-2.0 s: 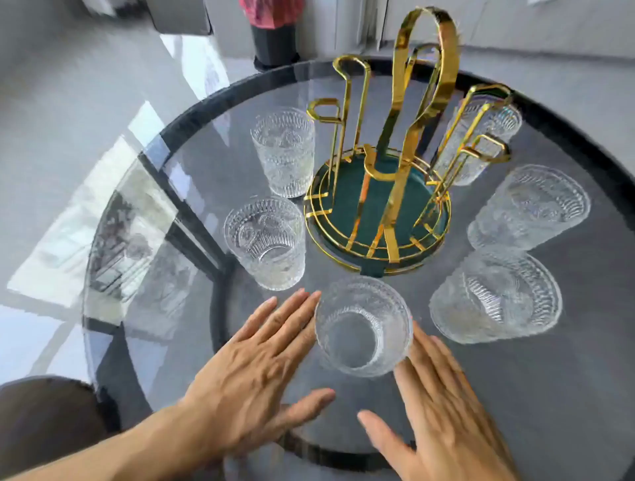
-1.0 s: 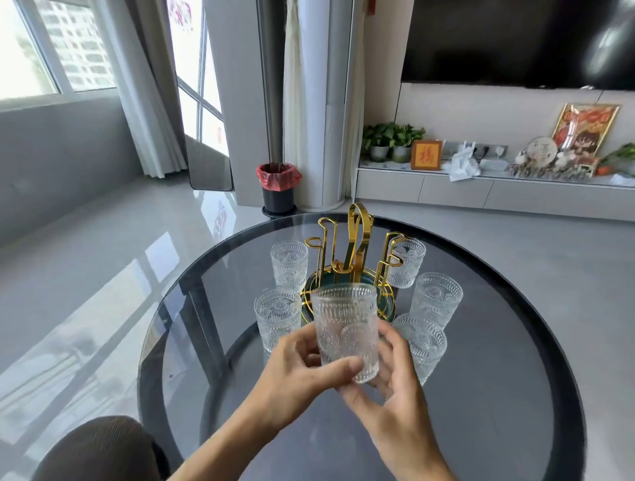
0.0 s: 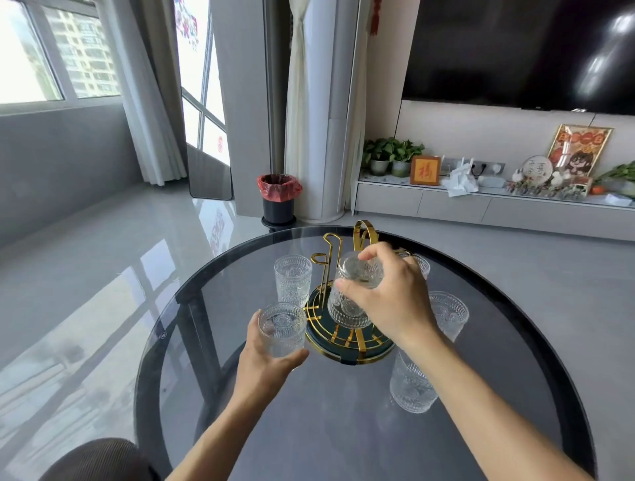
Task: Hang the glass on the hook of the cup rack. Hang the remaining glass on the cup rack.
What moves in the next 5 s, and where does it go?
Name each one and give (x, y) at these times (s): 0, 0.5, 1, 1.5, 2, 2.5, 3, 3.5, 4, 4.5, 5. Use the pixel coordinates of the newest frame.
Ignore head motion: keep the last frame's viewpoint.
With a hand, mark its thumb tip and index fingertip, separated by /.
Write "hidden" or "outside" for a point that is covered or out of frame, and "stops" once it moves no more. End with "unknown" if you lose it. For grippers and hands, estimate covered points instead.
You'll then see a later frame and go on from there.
gold cup rack with green base: (349, 312) (349, 312) (349, 312) (365, 302) (349, 310) stops
clear ribbed glass: (354, 291) (317, 309) stops
clear ribbed glass: (282, 330) (280, 323) (423, 261) (457, 282) (378, 304) (365, 325) stops
clear ribbed glass: (293, 280) (293, 280) (293, 280) (293, 280) (293, 280) (293, 280) (293, 280) (294, 269) (264, 240) (266, 241) (272, 255)
clear ribbed glass: (415, 382) (415, 382) (415, 382) (415, 382) (415, 382) (415, 382) (425, 365) (454, 319) (456, 280) (429, 268) (401, 297)
left hand: (308, 350)/(271, 311) (307, 326)/(285, 295) (452, 262)/(426, 249) (389, 247)/(376, 221) (363, 260)/(371, 223) (374, 252)/(367, 233) (263, 292)/(250, 267) (303, 289)/(288, 279) (273, 251)/(252, 240) (270, 237)/(245, 231) (277, 243)/(245, 230)
right hand: (337, 280)/(360, 261) (377, 307)/(389, 288) (420, 290)/(435, 261) (470, 271)/(501, 264) (364, 298)/(388, 279) (412, 349)/(434, 307) (397, 388)/(430, 350) (433, 336)/(467, 303) (439, 284)/(478, 266) (406, 259)/(451, 230) (383, 284)/(400, 275)

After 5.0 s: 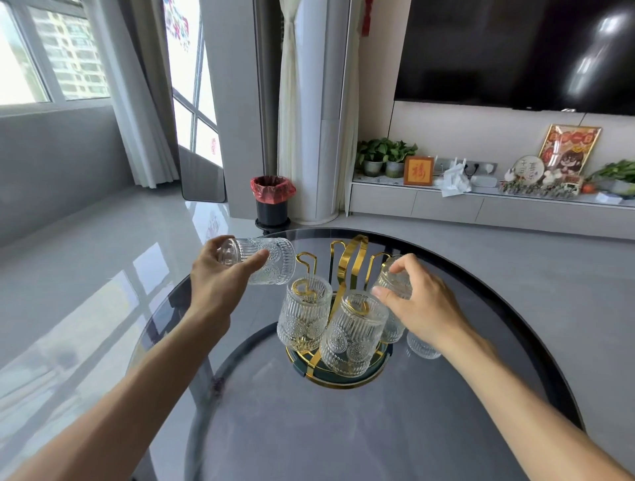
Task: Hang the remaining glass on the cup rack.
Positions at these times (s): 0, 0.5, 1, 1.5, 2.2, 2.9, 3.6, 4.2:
gold cup rack with green base: (340, 315) (340, 315) (350, 313) (349, 314) (324, 323) stops
clear ribbed glass: (258, 261) (305, 250) hidden hidden (350, 268) stops
clear ribbed glass: (393, 300) (393, 310) stops
clear ribbed glass: (424, 344) (424, 344) (424, 344) (424, 344) (434, 325) (367, 304) (336, 315) (334, 323)
left hand: (265, 248)/(233, 234) (314, 258)/(307, 220) (373, 247)/(357, 246) (353, 258)/(359, 248) (328, 268)/(328, 225) (363, 327)/(326, 264) (353, 336)/(338, 272) (353, 342)/(342, 280)
right hand: (375, 288)/(391, 278) (389, 281)/(383, 287) (441, 294)/(440, 286) (445, 300)/(445, 294) (410, 325)/(448, 298) (400, 280)/(365, 279) (384, 289)/(427, 267) (401, 260)/(410, 254)

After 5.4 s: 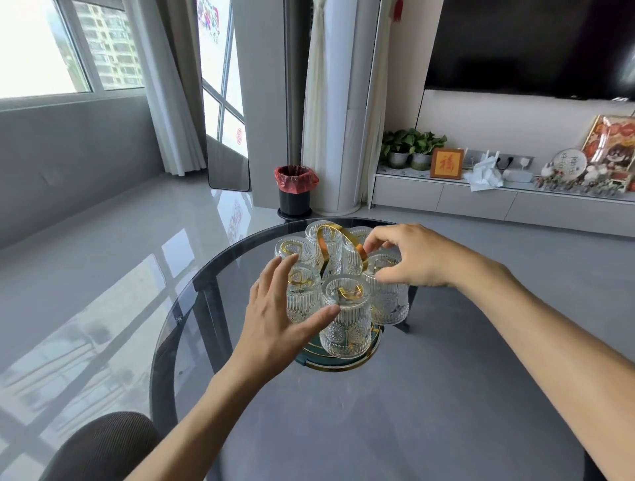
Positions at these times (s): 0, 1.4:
clear ribbed glass: (387, 288) (433, 286)
left hand: (339, 309)/(302, 254) (310, 313)/(299, 275)
right hand: (373, 278)/(362, 253) (431, 213)/(430, 216)

